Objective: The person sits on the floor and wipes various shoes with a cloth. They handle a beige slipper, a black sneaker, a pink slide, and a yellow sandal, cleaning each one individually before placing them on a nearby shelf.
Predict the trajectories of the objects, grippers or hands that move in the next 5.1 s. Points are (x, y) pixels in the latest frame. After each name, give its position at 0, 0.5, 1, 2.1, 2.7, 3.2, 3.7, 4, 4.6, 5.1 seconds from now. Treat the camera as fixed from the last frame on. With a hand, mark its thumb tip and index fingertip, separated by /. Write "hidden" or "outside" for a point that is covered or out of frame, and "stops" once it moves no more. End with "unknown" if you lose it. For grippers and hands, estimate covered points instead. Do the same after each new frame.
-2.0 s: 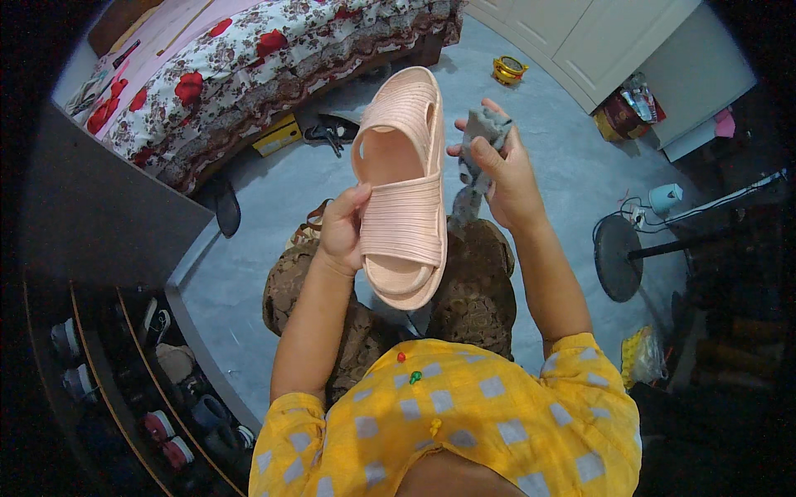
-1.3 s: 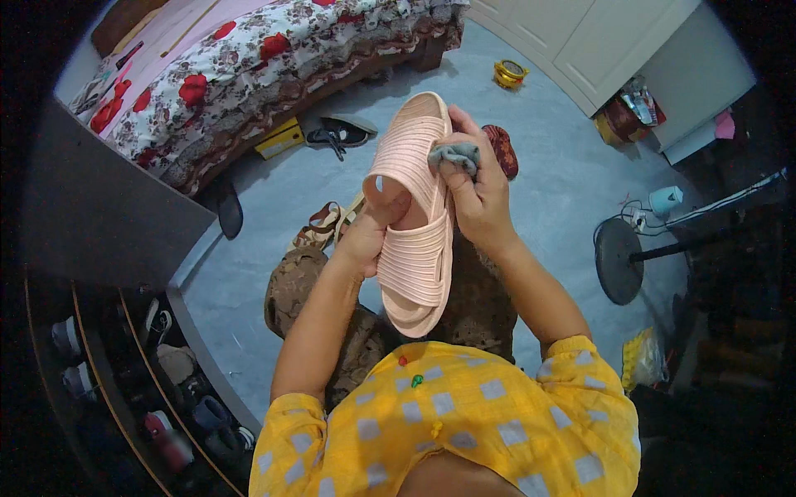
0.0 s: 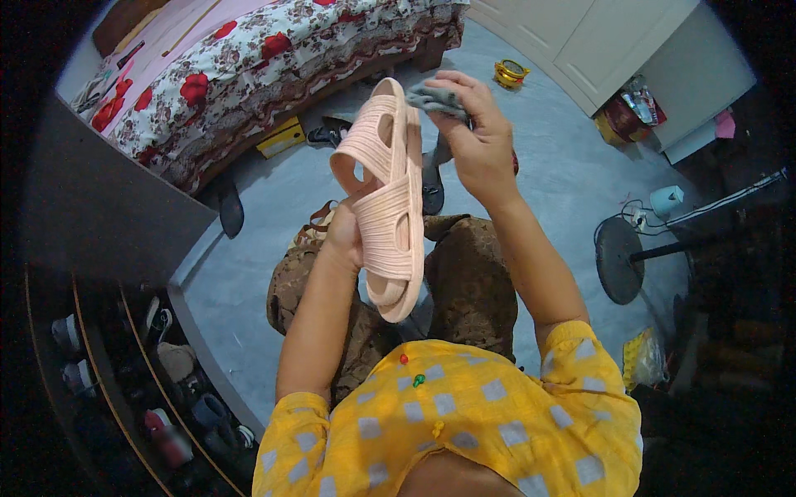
nested pair of pink slides: (388, 196) (376, 194) (358, 189) (418, 218) (422, 218) (410, 216) (393, 192) (397, 190) (348, 163) (351, 174)
grey cleaning cloth: (437, 107) (423, 177) (394, 191) (479, 143) (456, 118) (427, 125) (436, 151) (429, 141) (363, 236) (440, 170)
left hand: (372, 180)/(402, 176) (359, 171)/(386, 170) (344, 178)/(373, 165) (408, 206)/(422, 187) (405, 215)/(405, 182) (382, 212)/(388, 176) (367, 194)/(367, 168) (372, 191)/(369, 169) (357, 180)/(355, 171) (354, 174)/(357, 164)
right hand: (435, 118)/(429, 92) (424, 186)/(404, 170) (415, 199)/(390, 177) (470, 145)/(469, 122) (442, 128)/(459, 125) (417, 139)/(431, 125) (433, 163)/(432, 138) (431, 151)/(424, 123) (385, 221)/(365, 201) (437, 162)/(432, 155)

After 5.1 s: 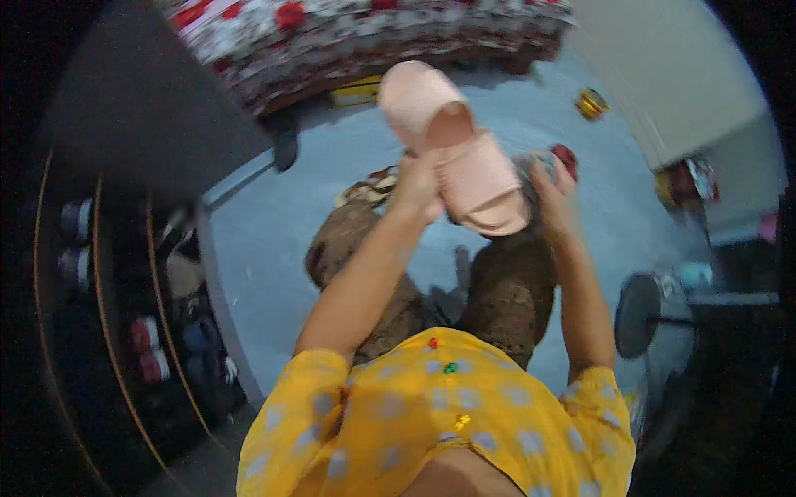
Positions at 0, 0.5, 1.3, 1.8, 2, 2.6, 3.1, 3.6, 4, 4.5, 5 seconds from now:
nested pair of pink slides: (453, 147) (456, 123) (212, 205) (182, 239) (176, 239) (175, 249) (178, 243) stops
grey cleaning cloth: (532, 174) (548, 155) (494, 166) (482, 163) (475, 162) (460, 164) (451, 203) (460, 218) (467, 211) (537, 180) (536, 227)
yellow sandal with brown straps: (417, 187) (417, 187) (417, 187) (417, 187) (417, 187) (417, 187) (417, 187) (417, 187) (418, 187) (427, 147) (500, 148)
left hand: (451, 148)/(452, 139) (467, 134)/(465, 121) (221, 205)/(226, 205) (186, 242)/(189, 248) (174, 244)/(175, 250) (194, 253)/(179, 257) (337, 252)/(333, 244) (392, 204)/(388, 192) (395, 208)/(395, 197) (387, 165)/(402, 151) (438, 93)/(453, 99)
right hand: (533, 166)/(527, 157) (529, 161)/(532, 140) (484, 165)/(485, 164) (474, 164)/(478, 163) (466, 163)/(471, 163) (453, 169)/(457, 166) (441, 214)/(445, 199) (454, 230)/(457, 206) (460, 224)/(463, 199) (526, 181)/(529, 172) (584, 183)/(554, 168)

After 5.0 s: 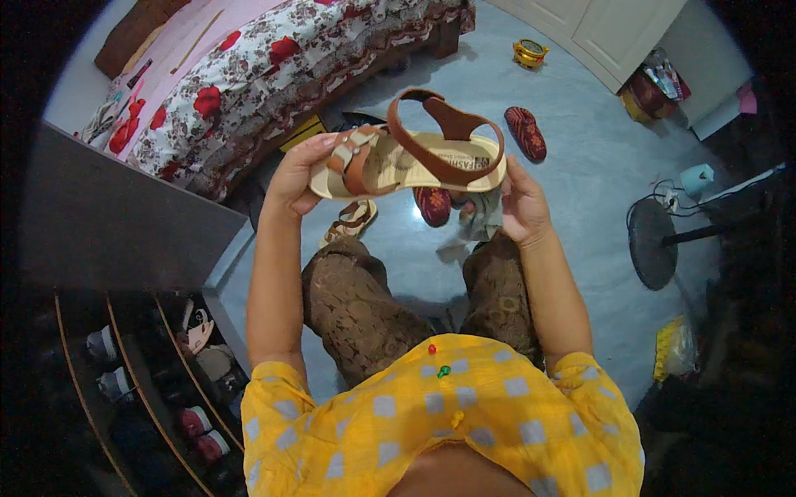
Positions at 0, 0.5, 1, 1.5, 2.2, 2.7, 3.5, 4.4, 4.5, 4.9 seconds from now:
grey cleaning cloth: (480, 216) (475, 187) (415, 214) (471, 104) (479, 119) (462, 139) (524, 102) (433, 161) (433, 175) (435, 180)
yellow sandal with brown straps: (410, 159) (404, 147) (390, 175) (452, 202) (457, 213) (446, 221) (445, 186) (423, 178) stops
left hand: (332, 138)/(354, 132) (373, 129)/(399, 118) (383, 154)/(411, 150) (455, 204)/(449, 160) (458, 211)/(453, 167) (449, 207)/(457, 173) (419, 163)/(462, 164) (402, 156)/(429, 151) (397, 153)/(431, 149) (397, 153)/(437, 152)
right hand: (511, 152)/(477, 150) (449, 201)/(460, 163) (417, 216)/(403, 188) (460, 112)/(455, 100) (473, 128)/(469, 112) (466, 149)/(445, 129) (505, 103)/(510, 88) (428, 177)/(429, 149) (430, 192)/(427, 154) (444, 197)/(438, 180)

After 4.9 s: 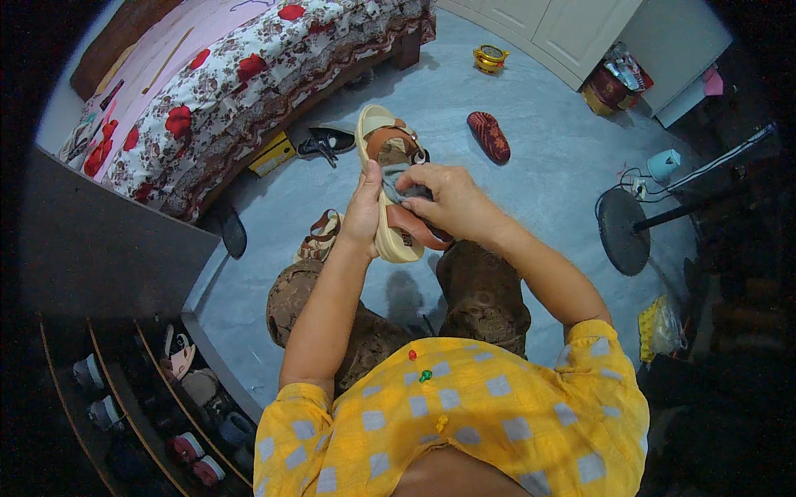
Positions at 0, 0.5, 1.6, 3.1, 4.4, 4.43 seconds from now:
grey cleaning cloth: (403, 184) hidden (399, 124) (374, 254) (426, 231) (425, 232)
yellow sandal with brown straps: (393, 186) (403, 194) (407, 208) (363, 173) (245, 272) (251, 277)
left hand: (364, 161)/(403, 158) (388, 167)/(399, 157) (389, 159)/(399, 149) (350, 159)/(381, 156) (238, 277)/(248, 259) (246, 282)/(254, 267)
right hand: (412, 200)/(406, 183) (398, 170)/(404, 165) (409, 135)/(408, 110) (390, 275)/(386, 252) (425, 192)/(422, 205) (424, 192)/(422, 204)

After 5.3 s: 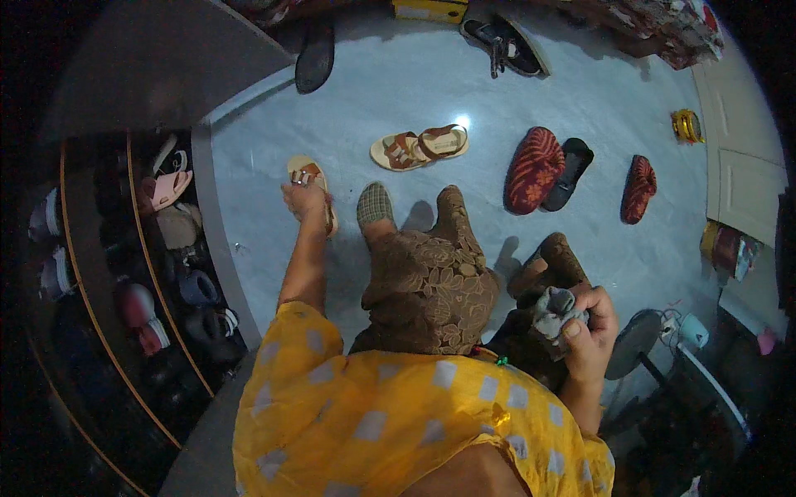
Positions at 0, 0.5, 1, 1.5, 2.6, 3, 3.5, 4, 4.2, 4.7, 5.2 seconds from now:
grey cleaning cloth: (556, 314) (553, 317) (587, 316) (600, 331) (656, 364) (698, 329) (642, 294) (679, 309) (664, 304) (639, 287) (686, 311)
yellow sandal with brown straps: (419, 147) (418, 149) (503, 175) (632, 421) (625, 443) (604, 457) (587, 430) (616, 436) (611, 434) (600, 431) (615, 430)
left hand: (312, 180)/(291, 182) (400, 146)/(390, 145) (451, 118)/(453, 110) (650, 307)/(664, 266) (638, 332)/(650, 245) (623, 365)/(647, 277) (595, 339)/(622, 290) (623, 337)/(646, 274) (620, 341)/(646, 274) (602, 341)/(637, 285) (621, 345)/(642, 276)
right hand: (565, 326)/(575, 317) (558, 331)/(569, 320) (604, 314)/(605, 304) (588, 338)/(596, 296) (635, 375)/(669, 366) (687, 341)/(708, 313) (637, 303)/(656, 282) (676, 318)/(695, 287) (663, 316)/(679, 278) (627, 299)/(647, 272) (700, 304)/(703, 270)

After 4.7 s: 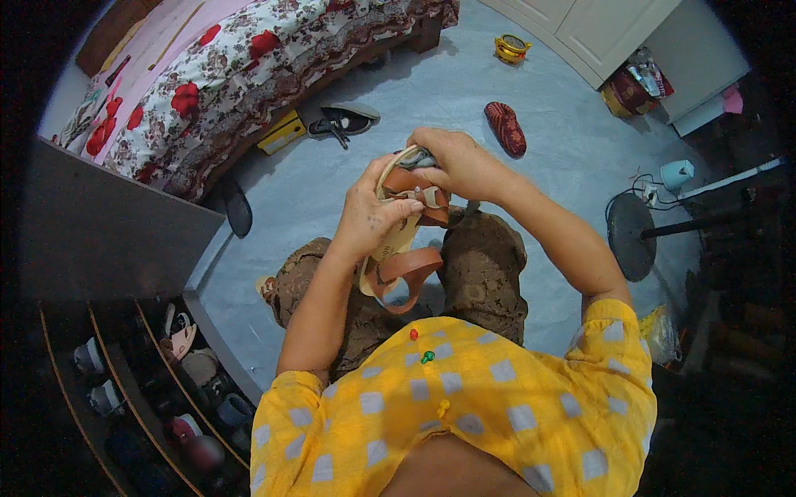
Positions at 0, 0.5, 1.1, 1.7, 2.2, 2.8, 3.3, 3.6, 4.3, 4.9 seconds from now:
grey cleaning cloth: (418, 159) (465, 131) (481, 108) (389, 198) (452, 80) (372, 241) (371, 205) (343, 227) (432, 218) (444, 162)
yellow sandal with brown straps: (403, 227) (410, 214) (436, 199) (421, 216) (430, 186) (413, 163) (399, 163) (394, 154) (353, 159) (382, 170)
left hand: (418, 204)/(405, 159) (420, 191)/(399, 152) (416, 227)/(437, 183) (433, 231)/(419, 176) (435, 204)/(414, 159) (367, 172)/(399, 169) (366, 168)/(397, 159) (355, 164)/(380, 152) (333, 159)/(375, 144) (379, 191)/(395, 156)
right hand: (418, 172)/(412, 148) (453, 116)/(441, 103) (464, 106)/(456, 99) (403, 193)/(396, 182) (431, 94)/(437, 87) (377, 241)/(360, 228) (388, 202)/(365, 185) (359, 226)/(337, 211) (427, 211)/(417, 190) (453, 129)/(441, 123)

